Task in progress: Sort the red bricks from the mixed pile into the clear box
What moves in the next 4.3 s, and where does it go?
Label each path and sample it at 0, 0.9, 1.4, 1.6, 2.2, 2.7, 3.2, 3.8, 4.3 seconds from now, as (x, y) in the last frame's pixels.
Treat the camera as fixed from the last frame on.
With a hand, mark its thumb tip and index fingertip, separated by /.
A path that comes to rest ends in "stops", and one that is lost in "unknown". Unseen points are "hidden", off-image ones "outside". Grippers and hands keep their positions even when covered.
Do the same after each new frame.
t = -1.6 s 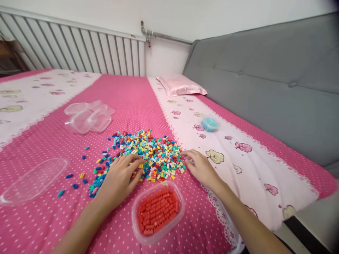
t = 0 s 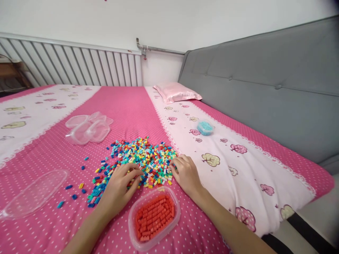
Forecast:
small red brick: hidden (166, 173) (164, 202) (166, 205) (165, 208) (167, 207) stops
left hand: (139, 176)/(143, 176) (141, 178)/(146, 179) (142, 180)/(148, 180) (142, 181)/(148, 182) (143, 181)/(148, 182) (143, 181)/(148, 182) (142, 181)/(148, 182) (164, 226)/(166, 209) (167, 230)/(169, 206)
right hand: (172, 165)/(169, 168) (169, 173)/(165, 172) (169, 199)/(163, 206) (172, 200)/(165, 206) (168, 197)/(166, 209) (171, 202)/(166, 208) (171, 205)/(167, 208) (178, 194)/(176, 211) (176, 202)/(177, 214)

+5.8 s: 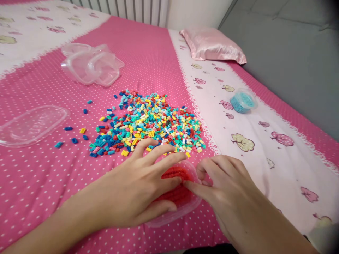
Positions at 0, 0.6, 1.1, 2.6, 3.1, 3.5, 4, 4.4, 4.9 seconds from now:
left hand: (178, 202)/(184, 182) (176, 198)/(180, 182) (175, 193)/(177, 179) (156, 198)/(156, 193) (159, 200)/(159, 193) (144, 144)/(148, 150) (138, 131)/(143, 139) (132, 130)/(136, 137) (131, 130)/(135, 137)
right hand: (200, 185)/(191, 190) (199, 184)/(194, 193) (196, 183)/(190, 191) (198, 174)/(188, 182) (200, 175)/(185, 178) (201, 174)/(185, 183) (197, 176)/(181, 185) (195, 179)/(184, 192) (202, 173)/(186, 185)

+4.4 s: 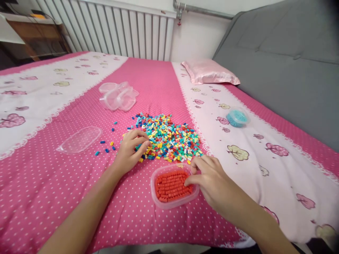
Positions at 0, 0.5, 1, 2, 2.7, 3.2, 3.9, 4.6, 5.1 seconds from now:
small red brick: hidden hidden hidden hidden (204, 148) (186, 182) stops
right hand: (195, 179)/(186, 188) (199, 173)/(187, 182) (207, 151)/(196, 149) (201, 146)/(193, 144) (203, 149)/(204, 147) (192, 182)/(186, 183) (194, 183)/(185, 184) stops

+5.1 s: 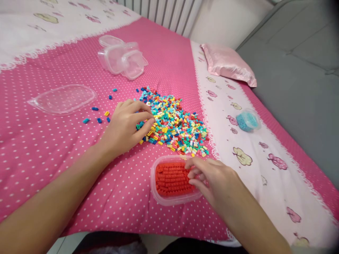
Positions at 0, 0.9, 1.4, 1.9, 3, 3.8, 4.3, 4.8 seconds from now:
left hand: (154, 120)/(152, 125) (153, 119)/(153, 125) (154, 119)/(152, 125) (146, 114)/(146, 119) (153, 139)/(155, 140) (149, 139)/(153, 140) (156, 141)/(158, 146) (155, 141)/(159, 143)
right hand: (196, 178)/(187, 175) (196, 174)/(188, 170) (195, 178)/(186, 173) (200, 169)/(192, 167) (190, 146)/(188, 151) (191, 148)/(186, 152) (189, 148)/(185, 151) (191, 146)/(187, 149)

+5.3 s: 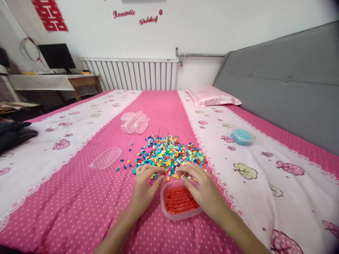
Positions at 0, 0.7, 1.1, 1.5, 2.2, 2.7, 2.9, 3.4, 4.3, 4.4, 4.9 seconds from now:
small red brick: (177, 174) (178, 184) (171, 192) hidden hidden hidden hidden hidden hidden hidden hidden
left hand: (162, 174)/(164, 172) (167, 206)/(164, 185) (187, 223)/(169, 188) (183, 214)/(170, 192) (183, 214)/(171, 193) (183, 216)/(170, 191) (176, 213)/(165, 188) (156, 206)/(154, 178) (145, 176)/(150, 171) (146, 176)/(150, 173) (147, 175)/(149, 176)
right hand: (182, 176)/(175, 174) (183, 185)/(177, 187) (177, 190)/(171, 195) (172, 195)/(168, 202) (173, 195)/(168, 201) (173, 192)/(168, 198) (186, 180)/(180, 175) (181, 215)/(172, 173) (184, 212)/(170, 176) (184, 212)/(170, 177) (182, 216)/(170, 176)

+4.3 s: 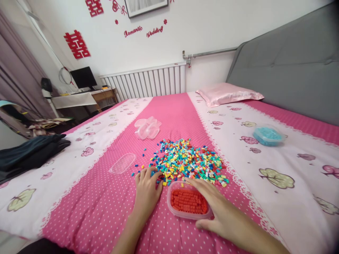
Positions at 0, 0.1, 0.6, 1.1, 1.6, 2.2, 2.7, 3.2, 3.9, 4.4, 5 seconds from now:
small red brick: hidden hidden hidden (172, 187) (182, 193) (187, 189) (176, 195) hidden hidden hidden hidden
left hand: (160, 180)/(163, 175) (160, 179)/(164, 177) (161, 179)/(163, 180) (168, 187)/(173, 186) (177, 187)/(179, 186) (168, 204)/(164, 187) (182, 212)/(171, 187) stops
right hand: (201, 221)/(184, 181) (201, 221)/(184, 182) (200, 225)/(185, 181) (195, 189)/(187, 180) (185, 195)/(182, 195) (192, 191)/(187, 189) (181, 194)/(174, 197) (179, 198)/(176, 205) (178, 199)/(175, 202) (179, 198)/(175, 201) (185, 194)/(173, 194)

